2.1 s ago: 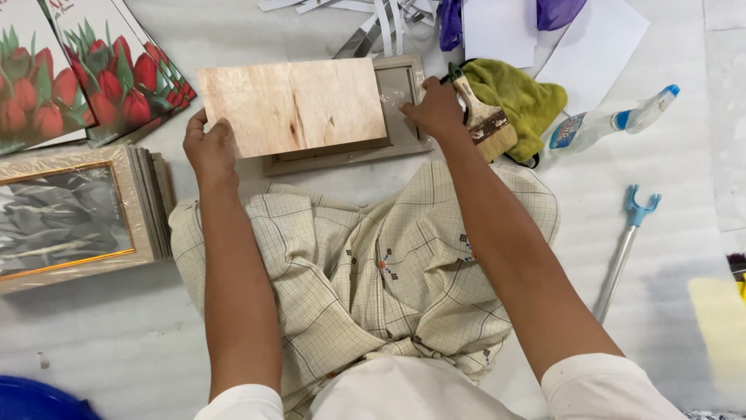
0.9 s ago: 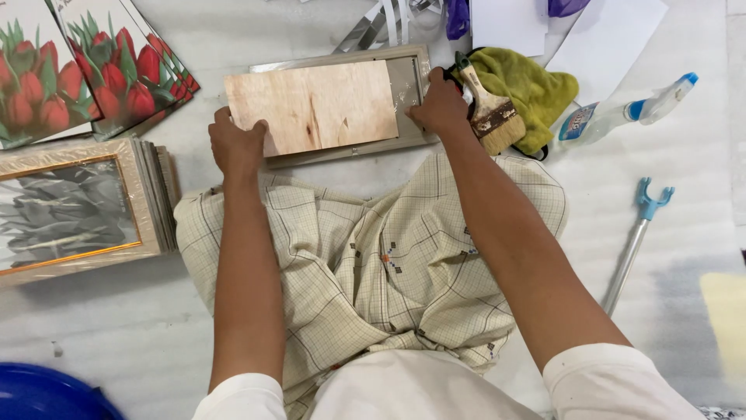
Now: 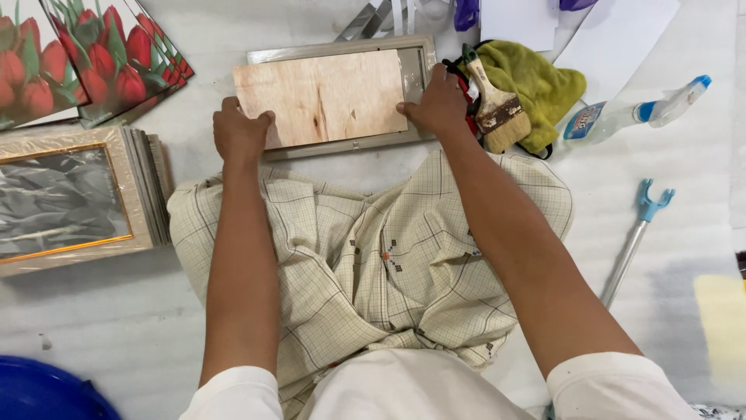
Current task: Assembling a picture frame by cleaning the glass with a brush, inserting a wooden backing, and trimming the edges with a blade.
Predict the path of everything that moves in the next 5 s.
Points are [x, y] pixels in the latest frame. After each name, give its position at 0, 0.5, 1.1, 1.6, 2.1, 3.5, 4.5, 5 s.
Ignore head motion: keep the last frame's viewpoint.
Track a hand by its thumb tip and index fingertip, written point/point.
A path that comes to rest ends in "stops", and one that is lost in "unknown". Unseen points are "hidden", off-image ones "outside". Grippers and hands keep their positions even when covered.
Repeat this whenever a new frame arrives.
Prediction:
plywood backing board: [322, 100] [325, 99] [328, 99] [336, 96] [344, 95] [342, 91] [347, 100] [344, 102]
left hand: [271, 115]/[236, 105] [275, 115]/[242, 103] [279, 114]/[245, 101] [288, 111]/[256, 102] [286, 115]/[262, 96] [300, 145]/[307, 105] [305, 135]/[309, 118] [302, 135]/[307, 119]
right hand: [400, 107]/[441, 69] [405, 107]/[440, 70] [392, 115]/[413, 63] [405, 113]/[414, 62] [411, 111]/[422, 61] [372, 138]/[365, 106] [314, 146]/[314, 163] [315, 143]/[306, 162]

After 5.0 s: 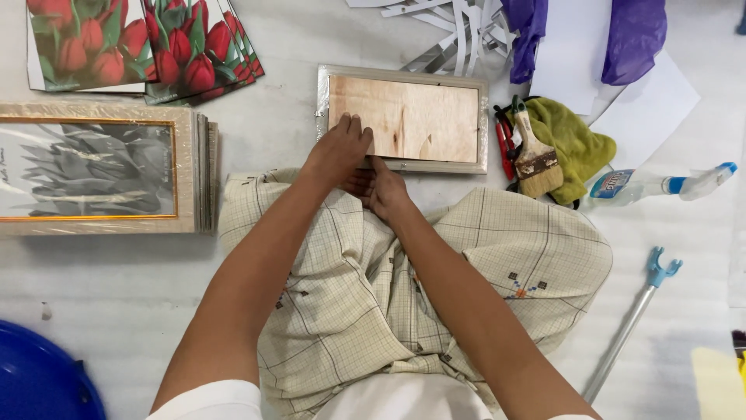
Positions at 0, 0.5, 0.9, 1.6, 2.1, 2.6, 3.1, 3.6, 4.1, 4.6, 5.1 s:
plywood backing board: [403, 118] [402, 120] [405, 116] [408, 113] [415, 115] [418, 112] [421, 113] [419, 115] [422, 115] [418, 117] [411, 117]
gray-beige picture frame: [402, 119] [400, 121] [404, 116] [414, 116] [414, 116] [414, 116] [414, 116] [418, 117] [421, 119] [417, 118] [412, 116]
left hand: [357, 142]/[365, 128] [354, 144]/[362, 131] [347, 134]/[351, 111] [367, 125]/[353, 94] [370, 111]/[358, 73] [393, 138]/[372, 85] [393, 143]/[369, 85] [358, 91]/[333, 69] [349, 83]/[334, 76] [358, 86]/[330, 64] [404, 147]/[380, 101]
right hand: [371, 151]/[355, 167] [374, 155]/[354, 169] [400, 173]/[400, 162] [412, 133]/[427, 100] [414, 134]/[418, 97] [404, 138]/[418, 92] [409, 137]/[422, 91] [404, 141]/[419, 93] [403, 141]/[421, 91] [400, 144]/[412, 92] [409, 151]/[428, 101]

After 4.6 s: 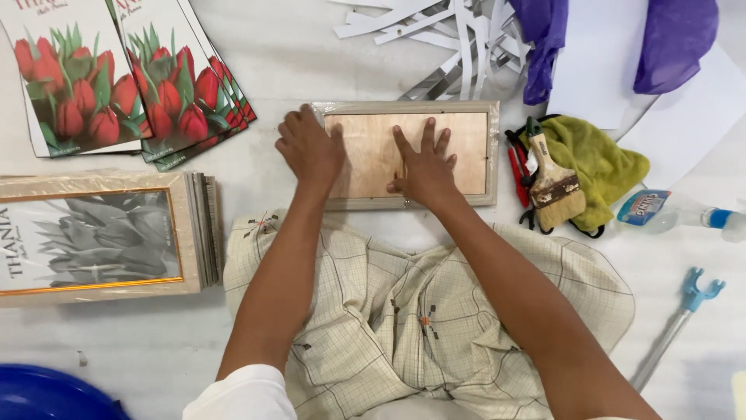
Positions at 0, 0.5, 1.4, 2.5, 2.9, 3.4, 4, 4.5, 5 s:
plywood backing board: [406, 155] [399, 154] [398, 154] [406, 141] stops
gray-beige picture frame: [406, 155] [399, 154] [398, 156] [405, 142] stops
left hand: [337, 128]/[306, 109] [393, 189]/[365, 138] [335, 152]/[321, 123] [331, 126]/[330, 131] [329, 120]/[325, 130] [330, 127]/[334, 128] [325, 124]/[336, 127] [311, 120]/[330, 119] [315, 118]/[324, 118]
right hand: [388, 187]/[397, 128] [399, 193]/[417, 136] [432, 172]/[436, 137] [444, 173]/[472, 143] [449, 176]/[476, 147] [450, 176]/[476, 147] [450, 176]/[476, 151] [452, 173]/[476, 145] [358, 142]/[364, 96]

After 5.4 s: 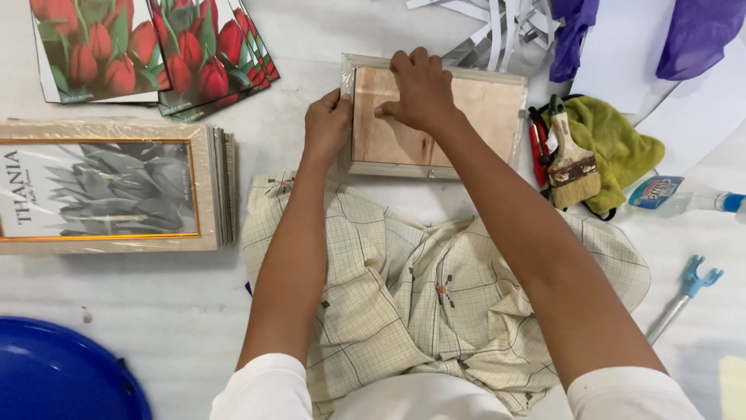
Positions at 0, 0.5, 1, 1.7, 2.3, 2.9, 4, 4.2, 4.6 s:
plywood backing board: [435, 119] [446, 109] [439, 119] [430, 145] [405, 139] [415, 107] [476, 128] [458, 137] [424, 142]
red utility knife: [537, 152] [537, 152] [537, 152] [537, 152] [540, 164] [673, 85] [552, 19] [529, 28] [553, 20]
left hand: [345, 99]/[343, 93] [340, 87]/[327, 90] [401, 135]/[404, 125] [401, 150]/[403, 134] [378, 140]/[374, 127] [387, 101]/[386, 93] [455, 42]/outside [463, 33]/[439, 12] [424, 32]/[418, 47]
right hand: [379, 114]/[396, 70] [410, 59]/[415, 54] [515, 88]/[535, 39] [601, 143]/[598, 140] [536, 185]/[554, 173] [642, 106]/[644, 66] [504, 55]/[520, 50] [488, 71]/[503, 66] [527, 46]/[526, 49]

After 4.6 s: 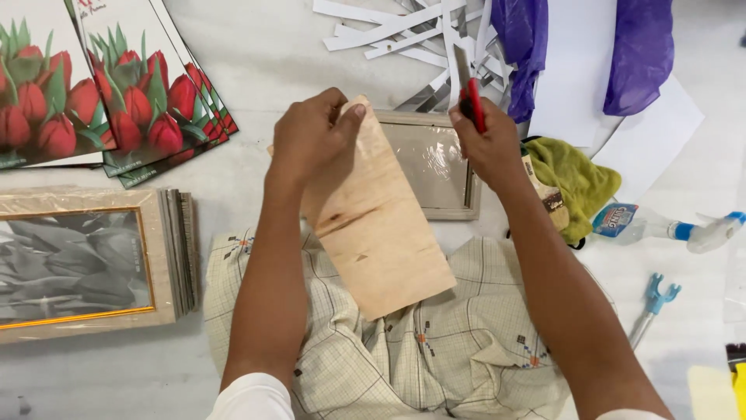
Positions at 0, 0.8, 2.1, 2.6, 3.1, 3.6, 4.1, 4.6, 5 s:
plywood backing board: [362, 210] [349, 248] [383, 259] [378, 261] [378, 262] [377, 263] stops
red utility knife: [471, 100] [409, 136] [452, 156] stops
left hand: [353, 108]/[349, 119] [332, 153]/[304, 142] [409, 116]/[400, 151] [408, 118]/[399, 156] [408, 118]/[397, 157] [409, 121]/[400, 157] [407, 119]/[397, 157] stops
right hand: [453, 115]/[452, 116] [413, 150]/[414, 141] [433, 157]/[432, 142] [435, 154]/[432, 142] [436, 154]/[434, 143] [431, 153]/[431, 142] [435, 153]/[433, 144] stops

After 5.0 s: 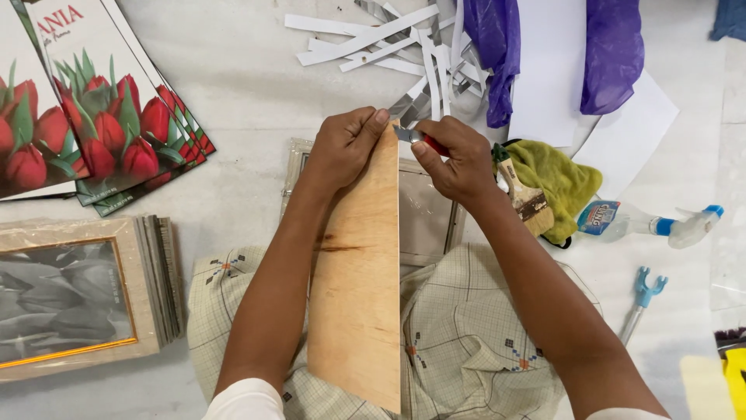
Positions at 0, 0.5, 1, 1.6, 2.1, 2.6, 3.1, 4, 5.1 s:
plywood backing board: [357, 257] [359, 260] [355, 261] [353, 259] [353, 260] [354, 262] [353, 262] [355, 263] [361, 229]
left hand: [381, 111]/[373, 150] [387, 116]/[380, 152] [386, 118]/[376, 154] [383, 113]/[374, 153] [384, 113]/[373, 153] [386, 117]/[375, 156] [383, 116]/[373, 155] [387, 119]/[380, 156] [382, 109]/[364, 132]
right hand: [416, 143]/[414, 134] [412, 143]/[410, 134] [421, 132]/[421, 125] [411, 147]/[411, 136] [412, 146]/[411, 137] [413, 147]/[411, 139] [412, 146]/[410, 135] [408, 149]/[408, 139] [413, 138]/[404, 123]

